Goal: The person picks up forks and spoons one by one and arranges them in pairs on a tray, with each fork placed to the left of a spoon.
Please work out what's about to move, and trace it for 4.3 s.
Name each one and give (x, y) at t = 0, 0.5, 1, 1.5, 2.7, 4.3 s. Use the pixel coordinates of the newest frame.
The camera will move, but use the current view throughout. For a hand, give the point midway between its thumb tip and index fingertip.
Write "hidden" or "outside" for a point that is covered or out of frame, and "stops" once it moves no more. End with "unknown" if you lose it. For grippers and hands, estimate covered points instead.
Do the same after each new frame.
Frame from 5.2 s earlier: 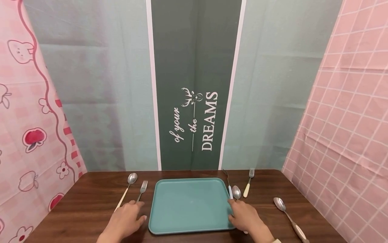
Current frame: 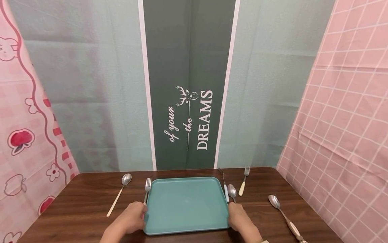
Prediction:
pink-handled fork: (145, 200) (149, 202) (152, 203) (153, 204) (152, 203) (152, 206)
left hand: (142, 226) (146, 226) (150, 227) (150, 227) (151, 225) (142, 216)

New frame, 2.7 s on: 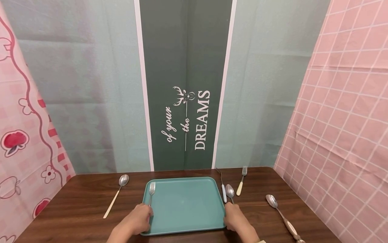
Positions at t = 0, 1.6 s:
left hand: (149, 226) (139, 217)

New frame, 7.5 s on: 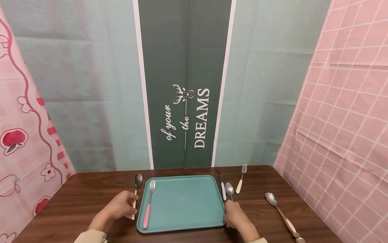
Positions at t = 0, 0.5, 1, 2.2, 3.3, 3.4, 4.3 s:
cream-handled spoon: (135, 196) (143, 197) (150, 199) (157, 202) stops
left hand: (138, 209) (145, 211) (153, 211) (161, 215) (163, 216) (163, 216) (165, 211)

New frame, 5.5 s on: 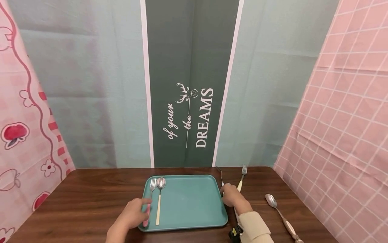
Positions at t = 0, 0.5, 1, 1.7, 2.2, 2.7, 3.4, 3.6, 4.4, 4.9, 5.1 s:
light-blue-handled fork: (222, 184) (223, 183) (223, 183) (225, 184) (226, 184) (228, 183) (220, 188) (216, 189) (195, 194) (188, 198) (184, 199)
right hand: (227, 198) (227, 200) (228, 200) (230, 198) (230, 201) (230, 198) (223, 201) (218, 202) (196, 210) (190, 215) (187, 216)

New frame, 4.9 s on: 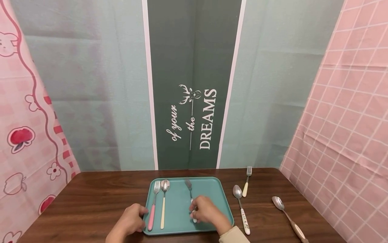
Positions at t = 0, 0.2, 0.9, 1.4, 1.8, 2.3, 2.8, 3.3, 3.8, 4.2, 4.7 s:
light-blue-handled fork: (192, 200) (189, 201) (184, 203) stops
right hand: (194, 218) (191, 219) (186, 222) (185, 221) (185, 220) (185, 219) (185, 219) (186, 220) (186, 220) (188, 220) (198, 220)

